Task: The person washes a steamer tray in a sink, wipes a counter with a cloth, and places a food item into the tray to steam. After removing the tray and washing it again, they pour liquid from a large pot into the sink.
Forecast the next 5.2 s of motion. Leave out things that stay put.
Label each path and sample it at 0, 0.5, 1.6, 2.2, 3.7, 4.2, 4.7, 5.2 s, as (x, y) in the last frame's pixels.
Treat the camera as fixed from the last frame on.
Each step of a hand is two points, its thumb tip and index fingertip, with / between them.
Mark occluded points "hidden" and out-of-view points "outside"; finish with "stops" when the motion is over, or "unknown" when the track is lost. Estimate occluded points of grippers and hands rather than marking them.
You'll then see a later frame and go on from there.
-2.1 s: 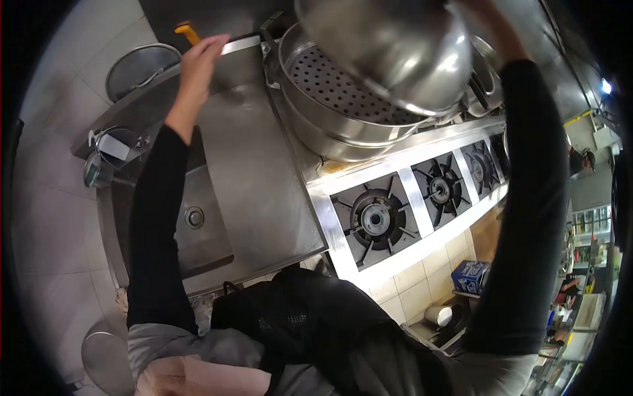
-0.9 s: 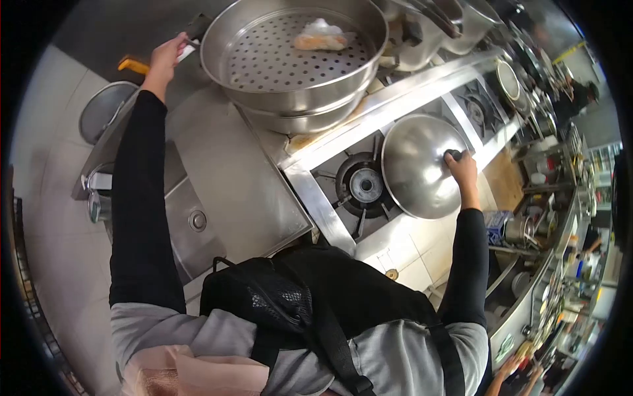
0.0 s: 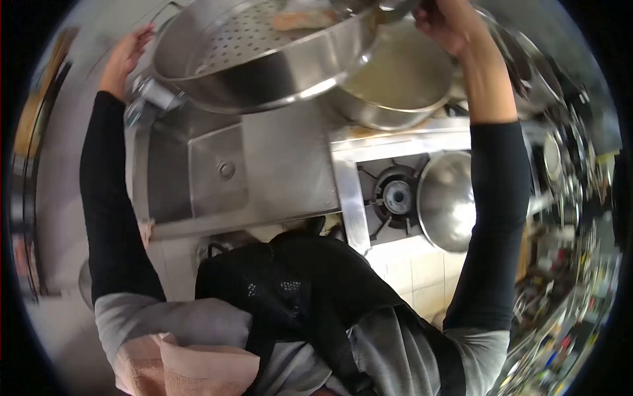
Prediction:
perforated steel steamer tray: (267, 48) (203, 132) (204, 135) (206, 152) (208, 157) stops
plastic-wrapped food piece: (304, 18) (304, 18) (209, 158) (131, 149) (119, 185) (138, 131) (212, 147) (313, 201)
left hand: (149, 22)/(154, 22) (140, 139)/(143, 140) (219, 155)/(225, 144) (151, 153)/(156, 148) (128, 195)/(136, 190) (171, 150)/(177, 146) (230, 130)/(236, 129) (291, 145)/(298, 143)
right hand: outside (240, 102)/(248, 105) (209, 89)/(218, 93) (198, 122)/(208, 123) (146, 128)/(148, 128) (209, 162)/(204, 149) (302, 200)/(307, 196) (391, 317)/(393, 316)

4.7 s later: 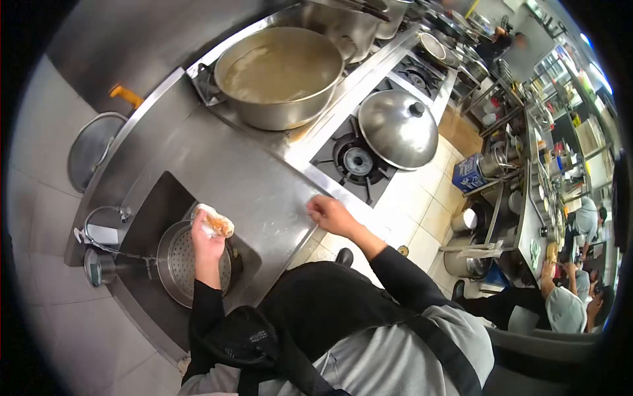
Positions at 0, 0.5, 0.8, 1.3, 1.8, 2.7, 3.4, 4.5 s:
plastic-wrapped food piece: (215, 223) (273, 194) (355, 156) (457, 176) (501, 182) (515, 178) (518, 196) (531, 209)
light green cloth: (535, 252) (535, 252) (535, 252) (535, 252) (524, 233) (540, 258) (527, 210) (529, 217)
left hand: (202, 210)/(205, 207) (267, 180)/(269, 176) (358, 144)/(352, 142) (463, 171)/(457, 165) (506, 178)/(499, 173) (519, 176)/(514, 172) (522, 193)/(519, 192) (532, 204)/(527, 206)
right hand: (313, 213)/(313, 207) (433, 245)/(434, 244) (431, 266)/(430, 266) (505, 268)/(504, 271) (528, 233)/(533, 230) (544, 252)/(546, 250) (532, 214)/(535, 208) (533, 214)/(532, 214)

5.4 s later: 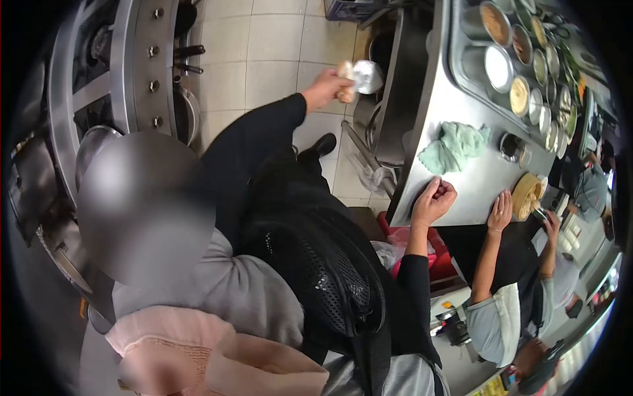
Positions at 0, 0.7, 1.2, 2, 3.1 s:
light green cloth: (454, 147) (454, 147) (454, 147) (466, 128) (441, 172)
left hand: (351, 79)/(348, 73) (398, 100)/(393, 90) (349, 88)/(347, 74) (229, 208)/(230, 207) (209, 243)/(205, 240)
right hand: (436, 177)/(441, 182) (435, 181)/(441, 182) (449, 178)/(465, 182) (459, 130)/(473, 122) (206, 225)/(206, 221)

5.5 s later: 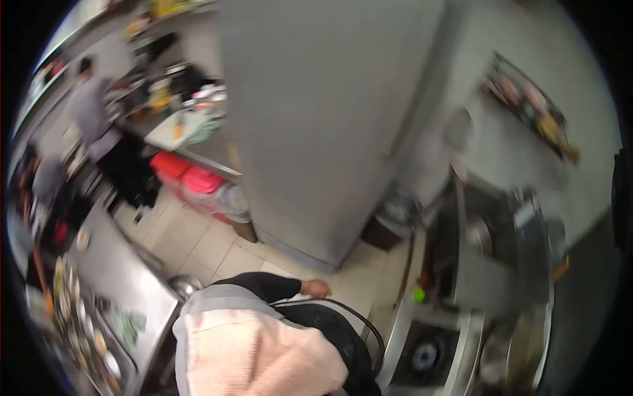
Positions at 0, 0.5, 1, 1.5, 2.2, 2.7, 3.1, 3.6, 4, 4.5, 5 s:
blue-green sponge: hidden hidden hidden hidden hidden (510, 208) (481, 248) (477, 234) (475, 250) (477, 251) (476, 257)

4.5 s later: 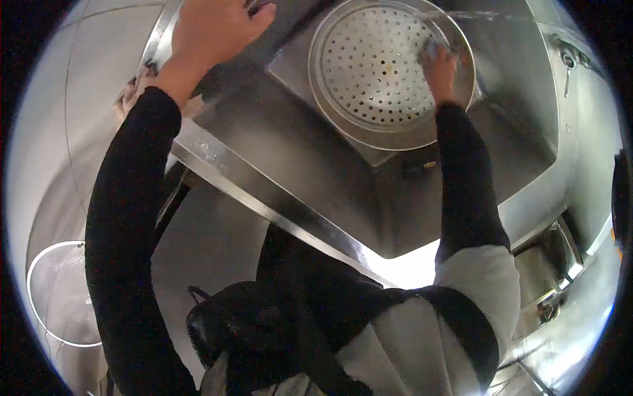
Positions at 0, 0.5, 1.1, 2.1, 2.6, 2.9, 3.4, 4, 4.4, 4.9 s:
perforated steel steamer tray: (391, 72) (391, 72) (391, 72) (391, 72) (391, 72) (391, 72) (391, 72) (391, 72) (391, 72) (403, 99)
blue-green sponge: (433, 50) (442, 62) (414, 15) (393, 5) (414, 8) (362, 126) (416, 112) outside (411, 193) (426, 243)
left hand: (266, 3)/outside (269, 1)/outside outside outside (266, 3)/outside (267, 7)/outside outside (269, 1)/outside (270, 6)/outside (404, 241)/(426, 197)
right hand: (409, 56)/(415, 46) (426, 64)/(431, 61) (395, 27)/(402, 23) (387, 14)/(396, 10) (401, 13)/(411, 6) (373, 121)/(368, 110) (409, 122)/(411, 118) outside (399, 190)/(407, 174) (413, 270)/(413, 220)

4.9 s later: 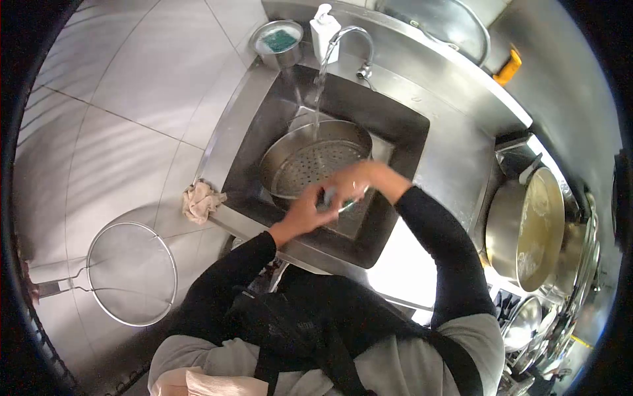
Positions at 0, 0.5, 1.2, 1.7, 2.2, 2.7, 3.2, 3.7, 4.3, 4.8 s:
perforated steel steamer tray: (316, 163) (311, 163) (297, 153) (298, 136) (293, 153) (306, 165) (309, 164) (290, 156) (285, 154) (286, 152)
blue-green sponge: (342, 201) (284, 22) (314, 98) (317, 159) (334, 108) (320, 153) (354, 144) (309, 134) (334, 120) (339, 134)
left hand: (332, 208)/(329, 183) (293, 167)/(294, 156) (276, 137)/(265, 149) (261, 146)/(258, 159) (283, 119)/(274, 131) (268, 166)/(267, 177) (301, 128)/(287, 141) (264, 117)/(263, 131) (253, 124)/(252, 138) (249, 125)/(250, 134)
right hand: (339, 213)/(333, 199) (281, 24)/(285, 26) (305, 102)/(309, 93) (317, 156)/(322, 145) (326, 115)/(324, 116) (317, 153)/(327, 144) (342, 151)/(345, 148) (321, 140)/(321, 134) (329, 131)/(337, 125) (325, 139)/(326, 135)

